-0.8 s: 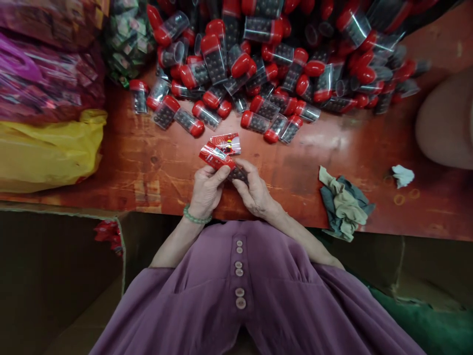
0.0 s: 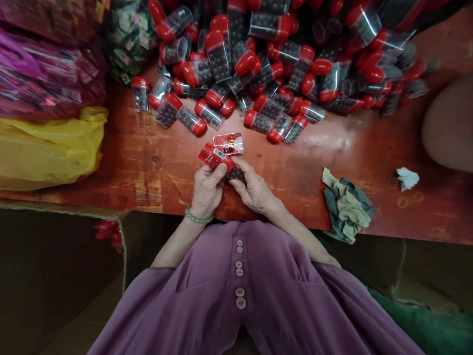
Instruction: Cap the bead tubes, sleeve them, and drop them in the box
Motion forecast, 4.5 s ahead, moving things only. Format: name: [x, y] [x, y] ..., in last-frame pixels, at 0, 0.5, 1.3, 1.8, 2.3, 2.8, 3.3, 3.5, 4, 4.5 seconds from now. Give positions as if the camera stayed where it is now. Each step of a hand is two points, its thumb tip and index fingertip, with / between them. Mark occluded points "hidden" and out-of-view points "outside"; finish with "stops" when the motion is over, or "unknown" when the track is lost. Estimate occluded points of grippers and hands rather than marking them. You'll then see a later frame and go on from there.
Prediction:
red-capped bead tube: [232, 171] [232, 169] [232, 167] [228, 166] [227, 166] [230, 170] [227, 178] [228, 178] [187, 195] hidden
red label sleeve with barcode: [215, 158] [213, 154] [209, 152] [211, 154] [213, 156] [224, 164] [226, 175] [230, 177] [191, 195] hidden
left hand: [226, 164]/[225, 161] [225, 162]/[225, 160] [226, 156]/[227, 154] [229, 162]/[233, 159] [225, 161]/[230, 166] [233, 172]/[234, 180] [230, 179]/[233, 176] [234, 181]/[236, 176] [195, 199]/[194, 190] unknown
right hand: [233, 182]/[229, 156] [229, 180]/[228, 153] [230, 173]/[231, 168] [230, 172]/[227, 172] [228, 174]/[227, 170] [230, 179]/[232, 163] [232, 190]/[235, 178] [233, 192]/[241, 183] [226, 196]/[227, 182] [238, 153]/[231, 148]

